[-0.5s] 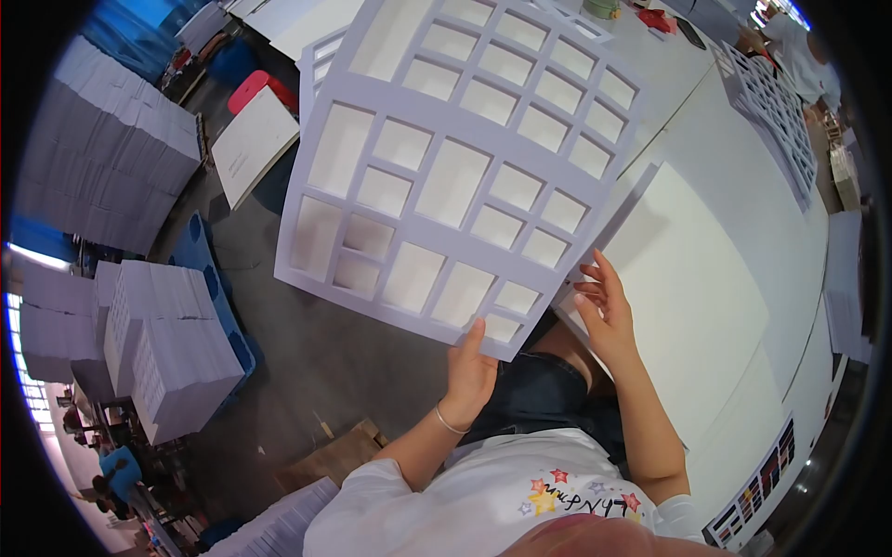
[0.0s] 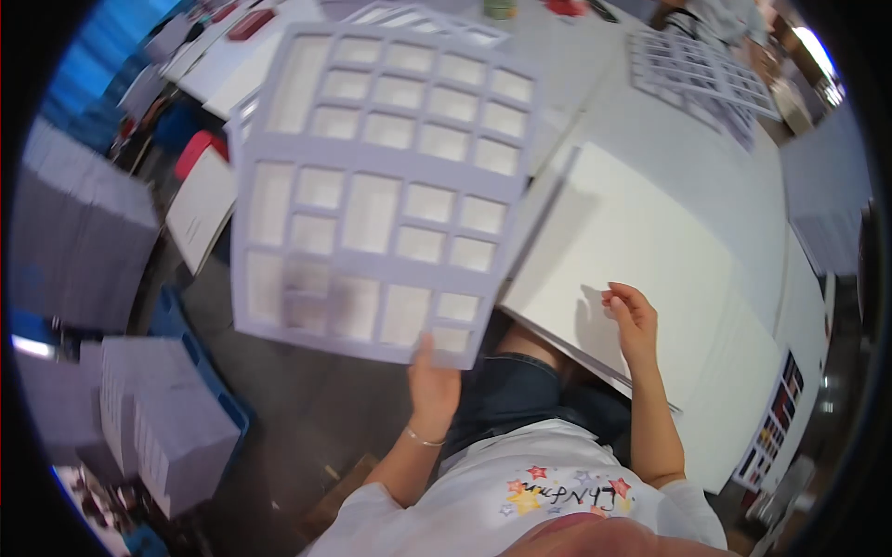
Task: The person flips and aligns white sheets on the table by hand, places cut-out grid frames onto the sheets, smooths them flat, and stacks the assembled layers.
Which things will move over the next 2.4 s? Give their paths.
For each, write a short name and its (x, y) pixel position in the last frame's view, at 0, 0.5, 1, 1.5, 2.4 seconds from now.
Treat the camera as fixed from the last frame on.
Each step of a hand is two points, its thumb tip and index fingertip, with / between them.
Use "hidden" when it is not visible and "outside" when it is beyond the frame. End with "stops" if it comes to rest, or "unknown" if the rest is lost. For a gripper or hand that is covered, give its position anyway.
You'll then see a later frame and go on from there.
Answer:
lavender grid frame with white backing: (383, 188) (392, 180) (387, 180) (395, 180) (405, 182)
lavender cut-out grid frame: (686, 92) (686, 92) (696, 130) (769, 203) (698, 302)
left hand: (424, 337)/(432, 324) (427, 339)/(439, 319) (401, 353)/(410, 328) (403, 351)/(407, 326) (389, 353)/(394, 327)
right hand: (613, 301)/(610, 284) (704, 247)/(707, 241) (684, 196)/(689, 186) (758, 274)/(761, 266) (708, 391)/(723, 376)

